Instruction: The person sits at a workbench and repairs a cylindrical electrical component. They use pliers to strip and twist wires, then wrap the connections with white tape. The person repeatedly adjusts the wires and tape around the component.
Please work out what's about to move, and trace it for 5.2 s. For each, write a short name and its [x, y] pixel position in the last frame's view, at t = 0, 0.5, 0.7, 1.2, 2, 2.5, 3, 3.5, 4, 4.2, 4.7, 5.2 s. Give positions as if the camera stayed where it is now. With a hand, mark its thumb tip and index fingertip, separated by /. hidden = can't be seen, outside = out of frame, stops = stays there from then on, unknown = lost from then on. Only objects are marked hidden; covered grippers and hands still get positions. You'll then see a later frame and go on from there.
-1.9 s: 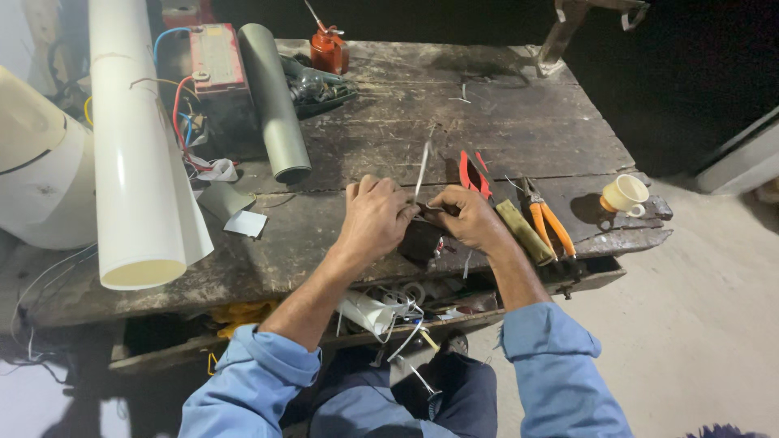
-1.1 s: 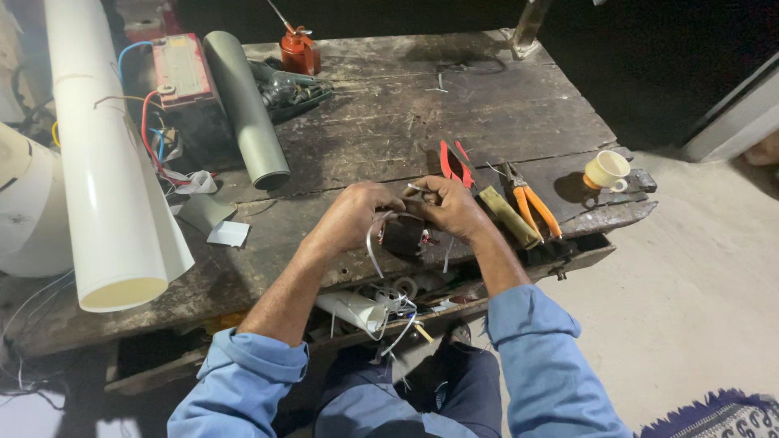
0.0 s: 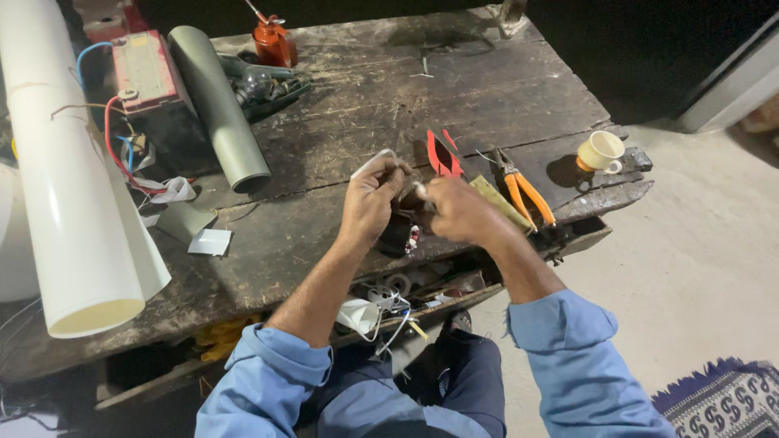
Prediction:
motor stator with copper windings: [399, 235] [399, 235] [399, 235] [415, 223] [421, 233] [418, 223] [409, 231] [405, 230] [407, 229] [404, 230] [416, 242] [413, 232]
white binding tape strip: [385, 158] [384, 179] [401, 163] [419, 206] [420, 220] [427, 193] [427, 189] [443, 188] [411, 152] [431, 164] [478, 172] [417, 161]
left hand: [406, 169]/[412, 171] [411, 187]/[417, 178] [406, 202]/[406, 159] [415, 222]/[401, 157] [421, 239]/[414, 166] [439, 235]/[428, 191] [418, 206]/[420, 200] [412, 190]/[415, 185] [405, 187]/[403, 187] [407, 185]/[404, 186] [432, 199]/[429, 199] [423, 179]/[426, 178]
right hand: [430, 218]/[414, 204] [413, 195]/[403, 194] [421, 176]/[413, 189] [434, 207]/[440, 202] [430, 229]/[442, 225] [436, 204]/[448, 194] [440, 194]/[447, 197] [449, 204]/[452, 179] [443, 220]/[456, 227] [441, 226]/[454, 231] [431, 235]/[433, 229] [442, 225]/[447, 232]

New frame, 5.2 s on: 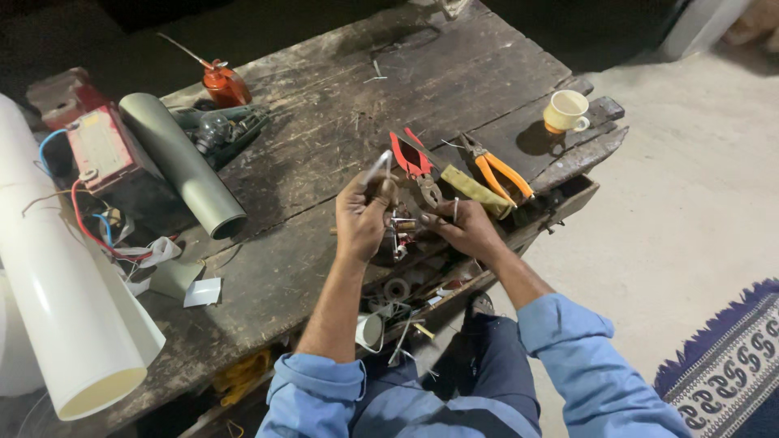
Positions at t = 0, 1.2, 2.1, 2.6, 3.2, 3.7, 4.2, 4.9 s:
motor stator with copper windings: [394, 237] [398, 240] [382, 238] [386, 240] [391, 244] [389, 244] [388, 245] [383, 252]
white binding tape strip: [380, 168] [382, 238] [331, 186] [409, 170] [416, 174] [390, 244] [373, 242] [360, 257]
left hand: [390, 184]/[393, 182] [376, 210]/[383, 200] [375, 233]/[371, 207] [392, 215]/[399, 204] [408, 198]/[412, 197] [409, 198]/[409, 200] [406, 203]/[401, 205] [407, 217]/[395, 214]
right hand: [424, 222]/[431, 227] [429, 231]/[447, 243] [413, 230]/[421, 228] [415, 226]/[423, 226] [444, 201]/[455, 189] [496, 296]/[462, 269] [427, 197]/[426, 192] [414, 243]/[418, 231]

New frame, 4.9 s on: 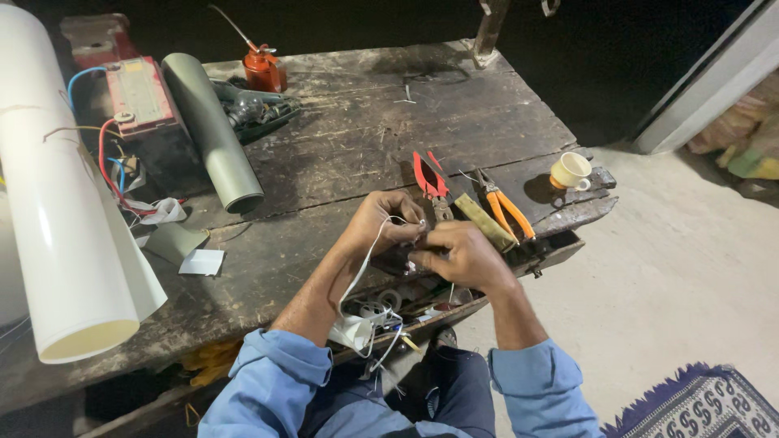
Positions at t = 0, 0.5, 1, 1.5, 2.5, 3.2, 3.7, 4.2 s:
white binding tape strip: [364, 262] [392, 264] [397, 270] [370, 271] [333, 256] [319, 222] [343, 290] [343, 290]
left hand: [420, 232]/[410, 226] [416, 228]/[410, 223] [423, 225]/[416, 222] [409, 229]/[413, 220] [395, 232]/[392, 251] [357, 229]/[341, 217] [379, 229]/[350, 199] [380, 260]/[371, 210]
right hand: [422, 257]/[427, 247] [422, 224]/[415, 217] [427, 223]/[419, 221] [462, 228]/[457, 232] [475, 178]/[463, 196] [454, 232]/[452, 227] [427, 245]/[423, 243] [485, 233]/[493, 229]

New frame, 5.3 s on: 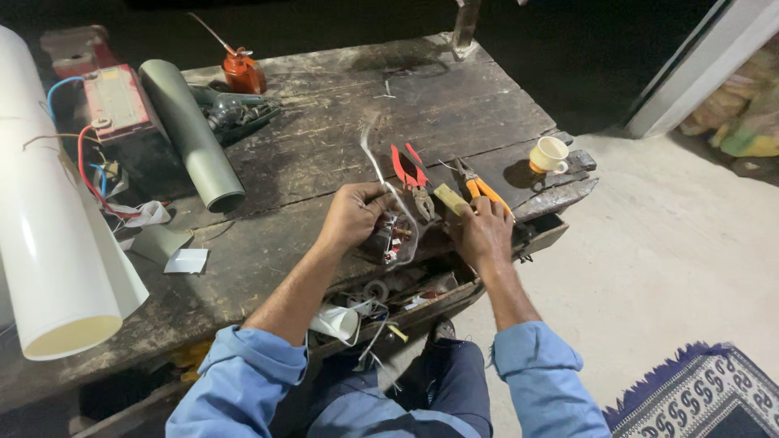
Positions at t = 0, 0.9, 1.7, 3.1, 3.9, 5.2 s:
white binding tape strip: [392, 192] [396, 197] [390, 225] [329, 382] [309, 318] [263, 382]
knife with yellow-green handle: [453, 202] [512, 283] [470, 265] [447, 188] stops
left hand: [393, 198]/[399, 197] [389, 188]/[394, 181] [391, 218]/[400, 208] [324, 349]/[330, 340] [287, 335]/[294, 329] [300, 346]/[286, 324]
right hand: [455, 227]/[460, 209] [509, 304]/[521, 281] [471, 285]/[481, 256] [421, 314]/[421, 308] [352, 385]/[352, 357] [306, 344]/[317, 323]

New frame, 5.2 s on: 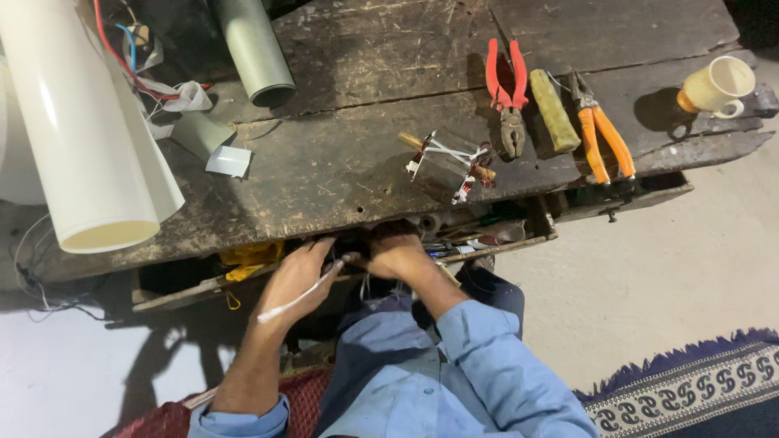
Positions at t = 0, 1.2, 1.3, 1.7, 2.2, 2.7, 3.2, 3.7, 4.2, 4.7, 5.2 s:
motor stator with copper windings: [447, 165] [447, 165] [447, 165] [447, 165] [447, 165] [447, 165] [447, 165] [447, 165] [450, 162] [433, 190] [423, 201]
white binding tape strip: [304, 292] [356, 274] [366, 282] [383, 268] [382, 254] [378, 247] hidden hidden hidden hidden hidden
wooden drawer full of odds and ends: [438, 241] [427, 243] [427, 243] [425, 244] [425, 244] [425, 244] [427, 242] [426, 240] [417, 241] stops
left hand: [344, 262]/[331, 237] [350, 258]/[346, 254] [350, 264]/[364, 246] [378, 283]/[374, 257] [371, 248]/[364, 245] [349, 277]/[341, 252] [432, 292]/[421, 238] [433, 289]/[427, 245] [429, 196]/[476, 128] [411, 195]/[446, 161] [410, 240]/[442, 167]
right hand: [350, 257]/[362, 237] [389, 286]/[393, 283] [385, 291]/[390, 292] [379, 281]/[375, 289] [419, 221]/[411, 232] [447, 281]/[452, 275] [454, 264]/[464, 246] [460, 251]/[471, 244] [452, 242]/[457, 239] [459, 240]/[454, 226] [457, 244]/[455, 227]

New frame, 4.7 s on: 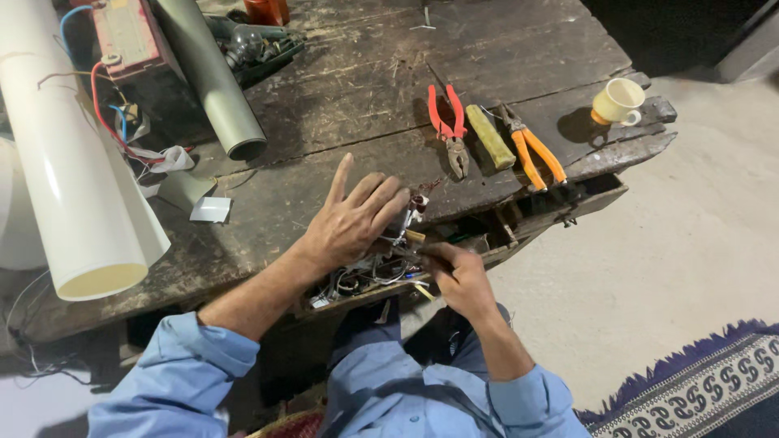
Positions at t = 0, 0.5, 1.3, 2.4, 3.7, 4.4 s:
motor stator with copper windings: [396, 217] [387, 227] [365, 214] [375, 219] [394, 198] [383, 195]
left hand: [378, 224]/[403, 190] [381, 264]/[399, 195] [366, 249]/[360, 199] [379, 245]/[381, 185] [352, 254]/[341, 203] [392, 250]/[346, 178]
right hand: [429, 262]/[423, 250] [428, 266]/[424, 250] [414, 248]/[419, 222] [471, 283]/[466, 271] [389, 235]/[403, 163] [431, 256]/[431, 238]

